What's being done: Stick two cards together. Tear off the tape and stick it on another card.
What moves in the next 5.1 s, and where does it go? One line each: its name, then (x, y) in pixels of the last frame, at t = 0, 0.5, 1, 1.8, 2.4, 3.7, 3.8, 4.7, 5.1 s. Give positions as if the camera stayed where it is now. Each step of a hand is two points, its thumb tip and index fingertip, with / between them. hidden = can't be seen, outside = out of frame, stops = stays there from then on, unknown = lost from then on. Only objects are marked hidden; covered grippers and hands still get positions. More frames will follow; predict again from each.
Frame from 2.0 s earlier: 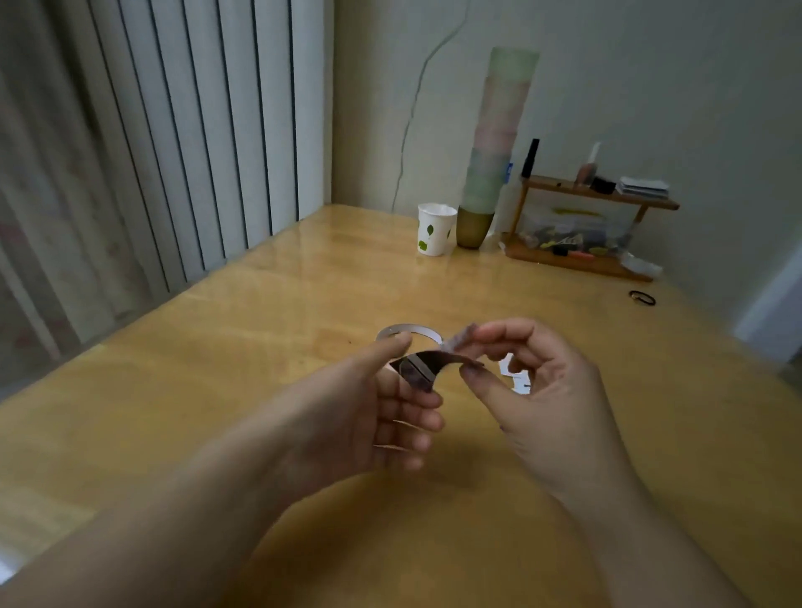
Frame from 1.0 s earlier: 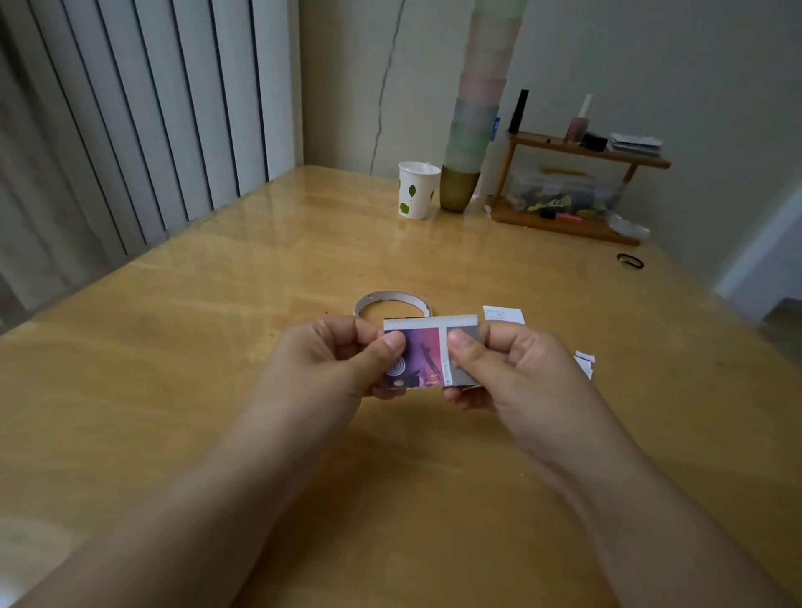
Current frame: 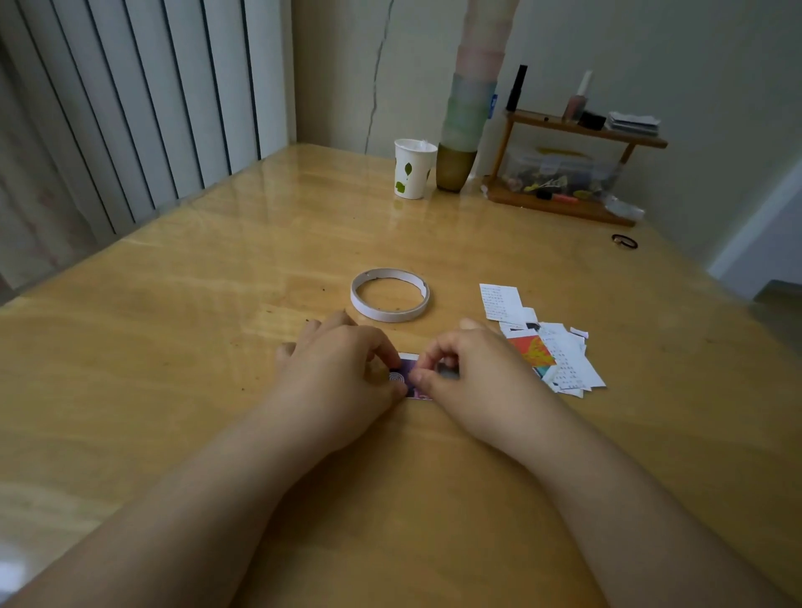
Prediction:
white tape roll: (390, 295) (390, 295) (390, 295) (409, 291) (466, 256) (459, 278) (456, 284) (412, 261) (402, 277)
left hand: (417, 367)/(408, 354) (414, 364)/(405, 353) (413, 369)/(407, 356) (381, 296)/(397, 293) (464, 296)/(484, 293) (461, 298)/(468, 317) (463, 301)/(461, 321) (394, 240)/(403, 256) (403, 255)/(395, 199)
right hand: (403, 369)/(412, 381) (415, 367)/(428, 383) (432, 362)/(444, 375) (468, 313)/(468, 299) (468, 288)/(471, 243) (462, 301)/(464, 305) (462, 304)/(465, 306) (435, 338)/(434, 341) (523, 256)/(500, 241)

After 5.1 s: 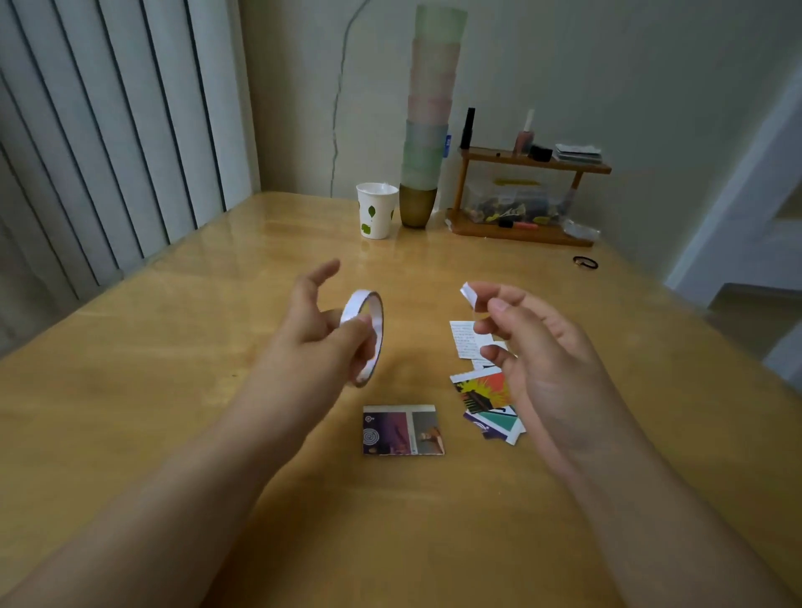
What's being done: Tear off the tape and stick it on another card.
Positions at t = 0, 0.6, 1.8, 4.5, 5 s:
white tape roll: (363, 336) (379, 370) (387, 415) hidden hidden
small piece of white tape: (469, 295) (483, 256) (414, 305) (461, 309) (459, 307)
left hand: (365, 310)/(352, 255) (370, 323)/(403, 276) (377, 325)/(428, 328) unknown
right hand: (481, 303)/(457, 292) (533, 281)/(474, 259) (493, 317)/(427, 287) (466, 317)/(465, 315) (476, 308)/(464, 307)

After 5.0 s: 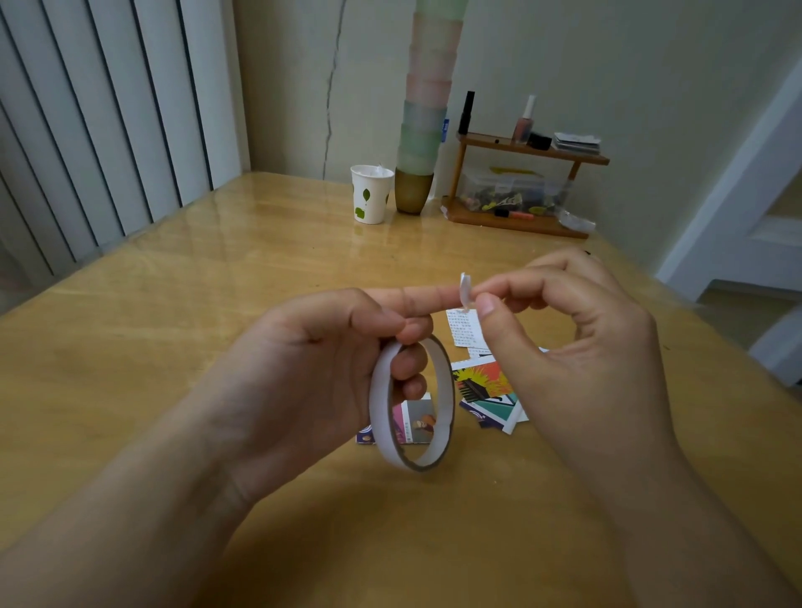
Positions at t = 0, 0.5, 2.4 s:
white tape roll: hidden (418, 406) (450, 422)
small piece of white tape: (465, 290) (467, 289) (483, 281)
right hand: (483, 291)/(469, 289) (472, 298)/(472, 289) (470, 315)/(480, 286)

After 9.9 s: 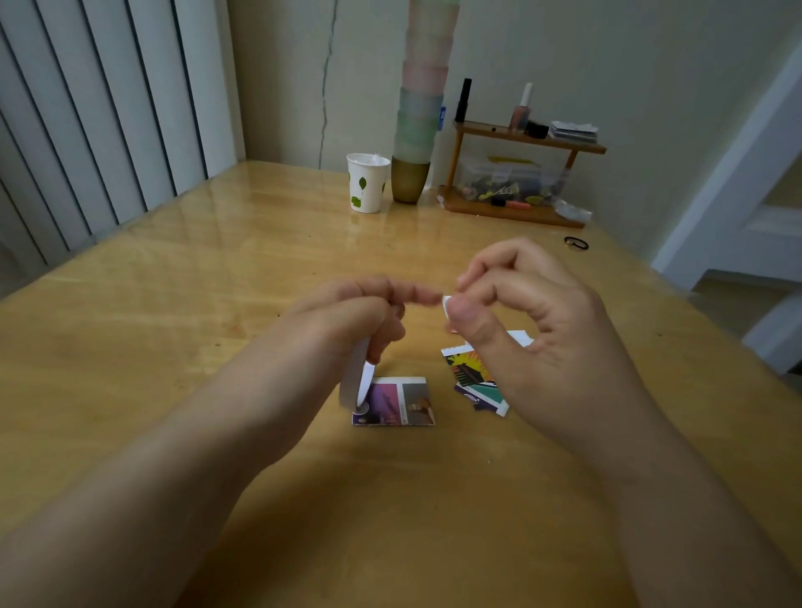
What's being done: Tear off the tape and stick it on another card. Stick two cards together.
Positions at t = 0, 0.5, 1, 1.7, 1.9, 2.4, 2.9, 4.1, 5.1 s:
purple and grey picture card: (393, 402) (393, 402) (393, 402) (393, 402) (399, 401) (339, 335) hidden (324, 325) (324, 325)
white tape roll: (358, 374) (361, 369) (358, 372) (313, 336) (304, 329) (227, 317) (317, 308) (380, 319) (371, 321)
left hand: (404, 333)/(451, 309) (393, 335)/(454, 322) (397, 337)/(452, 322) (393, 331)/(405, 313) (418, 420)/(414, 361) (340, 323)/(348, 306) (395, 358)/(411, 347) (469, 378)/(461, 371) (471, 373)/(486, 331)
right hand: (449, 292)/(441, 325) (456, 284)/(434, 255) (446, 296)/(439, 298) (552, 219)/(468, 270) (546, 253)/(505, 267) (517, 299)/(502, 286) (493, 355)/(476, 358) (494, 354)/(478, 363) (506, 350)/(476, 360)

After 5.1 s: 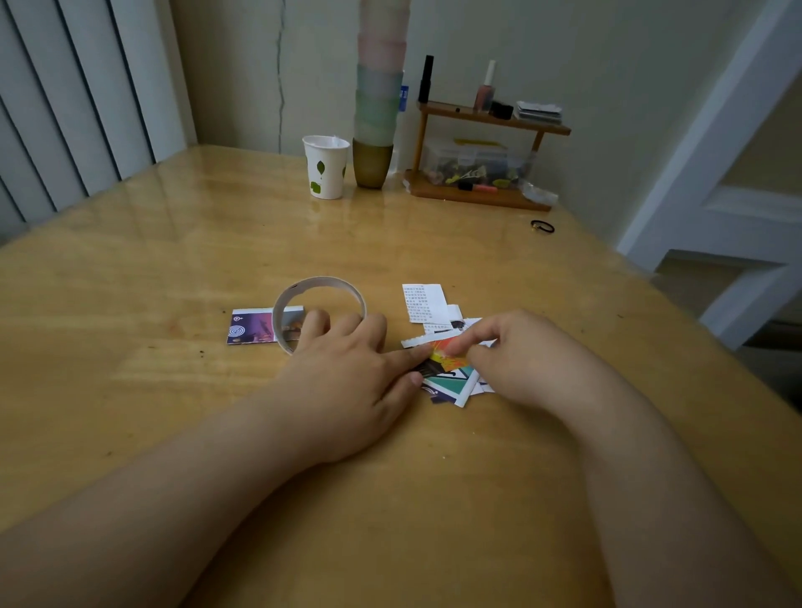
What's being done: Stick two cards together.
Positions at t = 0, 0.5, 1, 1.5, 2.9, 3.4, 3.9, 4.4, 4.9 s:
white tape roll: (318, 315) (308, 315) (304, 316) hidden (210, 322) (188, 321) (188, 322) stops
orange and yellow picture card: (441, 353) (445, 358) (443, 360) (386, 357) (355, 406) (318, 424) hidden hidden hidden
teal cartoon card: (451, 384) (451, 384) (451, 384) (451, 384) (420, 337) (345, 394) (337, 398) stops
left hand: (422, 367)/(444, 320) (415, 364)/(430, 327) (412, 368)/(429, 326) (307, 248)/(333, 251) (328, 390)/(324, 379) (300, 361)/(302, 366) (299, 368)/(301, 371) (298, 369)/(298, 371) (314, 370)/(304, 374)
right hand: (465, 340)/(436, 351) (470, 326)/(475, 334) (459, 333)/(457, 332) (417, 332)/(415, 314) (415, 329)/(421, 335) (339, 373)/(357, 391) (334, 379)/(350, 397) stops

